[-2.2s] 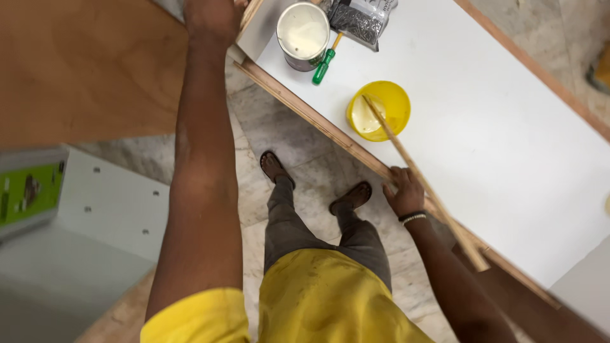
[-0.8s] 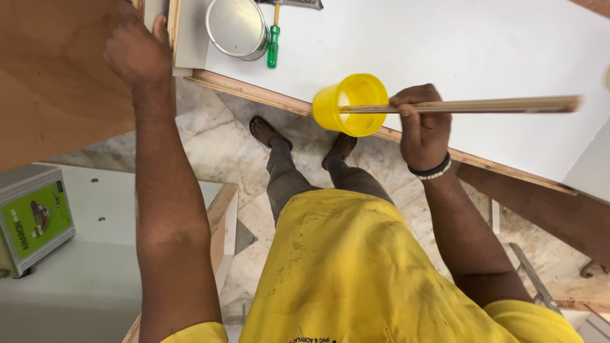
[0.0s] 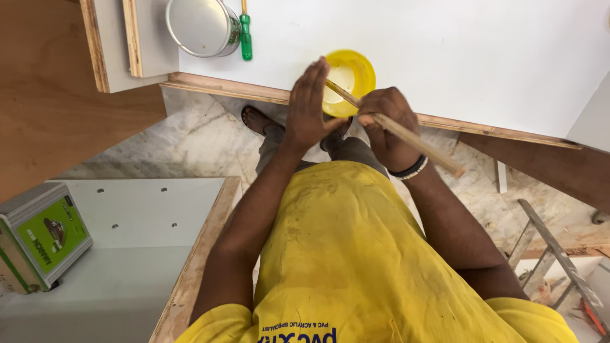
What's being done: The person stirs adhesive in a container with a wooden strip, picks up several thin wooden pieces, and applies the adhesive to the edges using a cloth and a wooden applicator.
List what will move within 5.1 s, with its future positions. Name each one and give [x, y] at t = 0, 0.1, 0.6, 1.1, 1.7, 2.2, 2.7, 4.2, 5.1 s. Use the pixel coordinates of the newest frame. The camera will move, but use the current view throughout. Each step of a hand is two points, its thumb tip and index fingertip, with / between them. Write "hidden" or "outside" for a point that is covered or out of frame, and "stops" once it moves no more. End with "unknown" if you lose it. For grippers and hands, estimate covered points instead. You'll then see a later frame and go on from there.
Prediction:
yellow plastic adhesive tub: [346, 83] [340, 73] [366, 75] [363, 74] [360, 71] stops
long wooden stirring strip: [394, 127] [411, 124] [450, 139] [438, 156] [440, 131] [417, 123] [469, 125] [446, 97] [448, 101]
left hand: [347, 121]/[324, 64] [336, 109]/[313, 60] [365, 135]/[344, 63] [367, 110]/[339, 49] [364, 109]/[334, 50] stops
right hand: [356, 116]/[362, 111] [367, 113]/[373, 111] [399, 121]/[404, 117] [409, 139]/[408, 140] [407, 119]/[409, 115] [394, 114]/[394, 108] [430, 113]/[431, 108] [404, 92]/[408, 97] [406, 91]/[413, 93]

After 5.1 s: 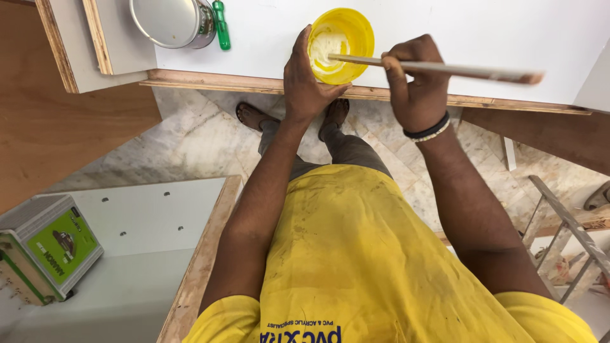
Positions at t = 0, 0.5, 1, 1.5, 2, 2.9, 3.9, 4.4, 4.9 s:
yellow plastic adhesive tub: [340, 46] [340, 47] [340, 48] [340, 47] [345, 42] [345, 153] stops
long wooden stirring strip: [434, 68] [422, 65] [440, 60] [433, 84] [415, 91] [447, 47] stops
white laminated plywood panel: [71, 48] [71, 48] [71, 48] [71, 48] [71, 48] [71, 48] [41, 33] [83, 52] [122, 110]
left hand: [350, 86]/[307, 28] [350, 87]/[305, 29] [351, 86]/[306, 29] [350, 87]/[306, 29] [347, 86]/[307, 25] [256, 101]/[231, 90] [78, 54]/[43, 51] [91, 18]/[71, 28] [107, 74]/[83, 82]
right hand: [385, 59]/[393, 61] [374, 54]/[380, 54] [388, 46]/[393, 47] [398, 68]/[404, 68] [378, 78]/[381, 75] [385, 66]/[387, 46] [356, 121]/[366, 100] [334, 114]/[347, 91] [345, 147]/[353, 113]

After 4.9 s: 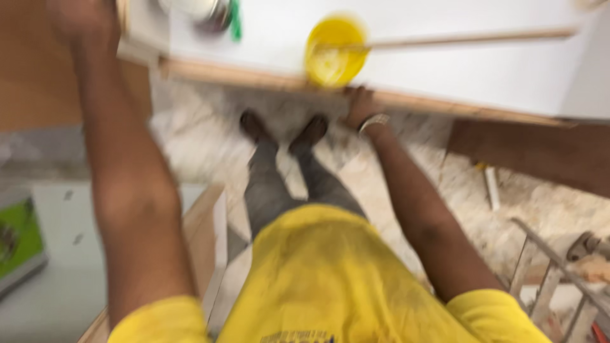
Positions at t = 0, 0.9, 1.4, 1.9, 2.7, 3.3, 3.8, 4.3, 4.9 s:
white laminated plywood panel: [110, 29] [139, 107] [139, 107] hidden hidden hidden hidden hidden hidden
left hand: outside [266, 192]/[260, 190] [453, 183]/[445, 168] outside outside outside outside outside outside/[591, 91]
right hand: [338, 124]/[348, 90] [448, 180]/[443, 176] [522, 174]/[513, 167] [603, 183]/[593, 174] outside outside outside outside outside

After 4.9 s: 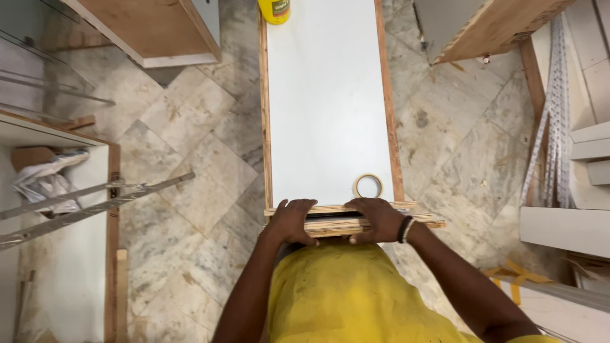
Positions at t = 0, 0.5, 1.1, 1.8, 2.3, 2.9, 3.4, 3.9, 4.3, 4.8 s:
stack of plywood panels: [351, 227] [349, 225] [354, 196] [360, 184] [366, 197] [379, 205] [380, 167] [384, 152] [361, 147] [347, 145]
left hand: [316, 246]/[313, 201] [315, 243]/[313, 201] [321, 213]/[319, 177] [324, 204]/[317, 166] [335, 217]/[327, 180] [343, 211]/[339, 186] [357, 174]/[344, 149] [347, 163]/[325, 137] [292, 131]/[281, 126] [276, 134]/[272, 134]
right hand: [353, 239]/[350, 202] [351, 240]/[345, 202] [355, 211]/[355, 189] [362, 197]/[363, 176] [376, 207]/[371, 185] [458, 147]/[439, 161] [495, 145]/[453, 157] [476, 127]/[446, 138] [462, 128]/[433, 140] [457, 130]/[427, 144]

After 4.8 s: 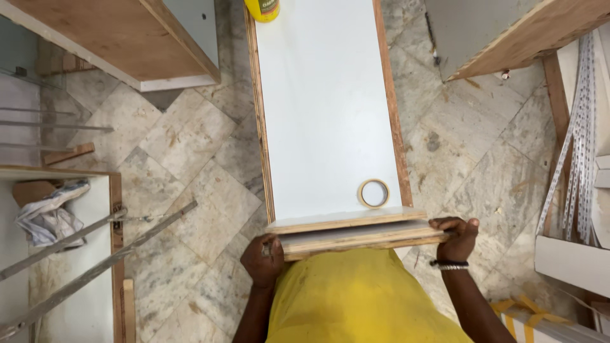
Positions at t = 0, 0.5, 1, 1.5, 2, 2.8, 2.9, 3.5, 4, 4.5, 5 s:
stack of plywood panels: [355, 240] [351, 257] [345, 283] [353, 258] [346, 238] [344, 266] [342, 274] [344, 242] [361, 217] [448, 219] [472, 200]
left hand: [276, 238]/[272, 234] [272, 235]/[266, 233] [267, 244]/[269, 240] [255, 238]/[267, 235] [247, 232]/[260, 229] [244, 222]/[256, 225] [239, 228]/[253, 232] [246, 242]/[256, 238] [256, 224]/[265, 219] [289, 203]/[284, 198] [526, 176]/[505, 166]
right hand: [479, 219]/[444, 227] [463, 210]/[439, 216] [451, 215]/[426, 217] [450, 219]/[431, 218] [444, 214]/[423, 215] [426, 209]/[416, 208] [426, 214]/[419, 217] [435, 224]/[422, 225] [439, 201]/[426, 204] [435, 212]/[420, 209] [587, 195]/[572, 192]

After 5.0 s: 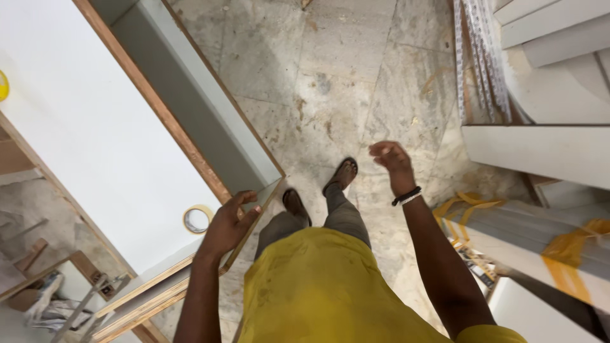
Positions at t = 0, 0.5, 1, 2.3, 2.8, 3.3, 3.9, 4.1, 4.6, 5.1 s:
left hand: [257, 208]/[251, 195] [231, 115]/[229, 109] outside outside unknown
right hand: [378, 154]/[372, 151] [321, 86]/[316, 89] outside outside outside outside outside outside outside outside

